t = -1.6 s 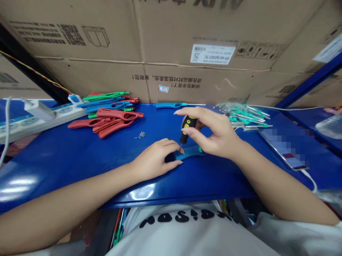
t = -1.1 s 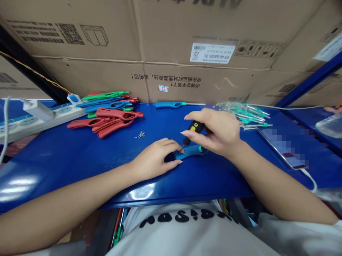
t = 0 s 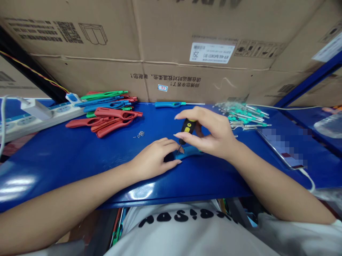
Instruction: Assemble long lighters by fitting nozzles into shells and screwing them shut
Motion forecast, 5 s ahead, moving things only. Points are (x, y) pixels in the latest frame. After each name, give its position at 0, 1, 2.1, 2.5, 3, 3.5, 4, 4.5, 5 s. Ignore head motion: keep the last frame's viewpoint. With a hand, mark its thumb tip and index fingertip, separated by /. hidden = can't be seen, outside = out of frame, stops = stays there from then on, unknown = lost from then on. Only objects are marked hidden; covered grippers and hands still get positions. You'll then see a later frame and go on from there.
right hand: (182, 137)/(173, 119) (190, 128)/(174, 112) (188, 128)/(170, 110) (191, 126)/(170, 114) (189, 126)/(175, 118) (180, 140)/(177, 128) (186, 129)/(175, 121) (191, 126)/(171, 111) (183, 133)/(177, 120)

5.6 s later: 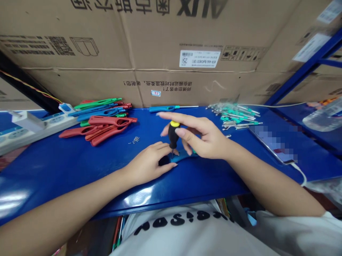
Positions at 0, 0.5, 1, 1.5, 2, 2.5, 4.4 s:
right hand: (178, 132)/(159, 120) (174, 139)/(167, 125) (181, 129)/(164, 115) (180, 133)/(161, 125) (175, 137)/(164, 123) (170, 139)/(165, 130) (157, 139)/(162, 133)

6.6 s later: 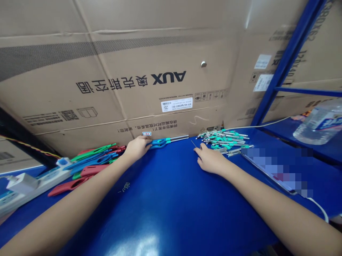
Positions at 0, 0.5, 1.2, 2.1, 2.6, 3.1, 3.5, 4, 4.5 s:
black and yellow screwdriver: (196, 146) (196, 147) (195, 148) (198, 149) (191, 154) stops
green lighter shell half: (95, 150) (95, 150) (95, 150) (95, 150) (95, 150) (102, 145) (108, 140) (177, 171) (173, 179)
green lighter shell half: hidden hidden hidden hidden hidden hidden (111, 141) (179, 172) (176, 182)
left hand: (151, 145)/(152, 143) (155, 148)/(156, 142) (158, 149)/(159, 142) (142, 144)/(140, 137) (99, 151)/(98, 146) unknown
right hand: (199, 158)/(195, 151) (200, 155)/(195, 148) (199, 155)/(195, 150) (198, 147)/(194, 146) (192, 155)/(188, 151) (189, 158)/(187, 156) (183, 161)/(179, 158) (182, 173)/(181, 169) (192, 174)/(190, 169)

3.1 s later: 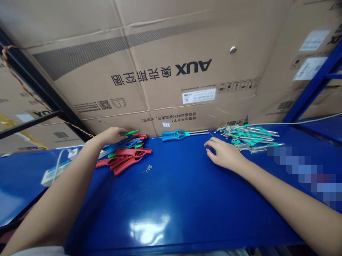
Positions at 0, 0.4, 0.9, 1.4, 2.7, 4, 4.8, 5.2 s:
green lighter shell half: (132, 130) (138, 126) (198, 158) (193, 166) (186, 167) (188, 166) (188, 162) (188, 162)
green lighter shell half: hidden (138, 128) (198, 161) (194, 170) (188, 172) (194, 182) (192, 175) (191, 175)
right hand: (208, 150)/(205, 147) (203, 151)/(198, 148) (201, 162)/(200, 158) (210, 164)/(209, 160) (202, 174)/(204, 169) (202, 173)/(207, 168) (254, 133)/(251, 127) (254, 129)/(252, 129)

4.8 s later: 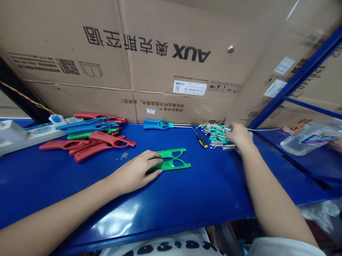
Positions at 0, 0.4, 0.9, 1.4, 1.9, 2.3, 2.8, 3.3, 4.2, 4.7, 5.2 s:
metal lighter nozzle with wires: hidden (228, 128) (194, 125) (179, 151) (182, 167) (183, 167) (183, 163) stops
left hand: (161, 170)/(166, 164) (160, 170)/(166, 165) (157, 165)/(162, 153) (159, 162)/(164, 148) (160, 157)/(162, 156) (163, 162)/(166, 160) (163, 165)/(167, 161) (163, 162)/(167, 160) stops
right hand: (228, 133)/(226, 128) (228, 130)/(227, 129) (199, 130)/(196, 127) (182, 153)/(176, 152) (183, 170)/(181, 169) (186, 167)/(181, 169) (186, 163)/(181, 166) (188, 164)/(182, 165) (187, 167)/(190, 165) (186, 164)/(190, 165) (187, 163)/(191, 166)

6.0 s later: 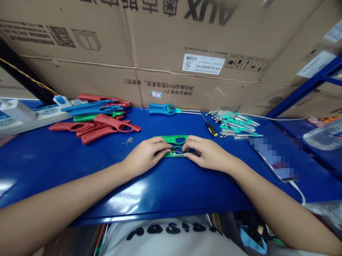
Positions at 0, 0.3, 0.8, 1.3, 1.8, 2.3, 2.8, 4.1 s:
left hand: (169, 150)/(174, 148) (169, 150)/(173, 148) (169, 150)/(174, 147) (169, 150)/(174, 148) (169, 149)/(172, 148) (171, 151)/(174, 150) (168, 155)/(173, 149) (169, 157)/(174, 151)
right hand: (186, 155)/(184, 153) (188, 160)/(185, 155) (186, 159)/(187, 155) (186, 159)/(187, 156) (188, 154)/(187, 155) (188, 162)/(186, 160) stops

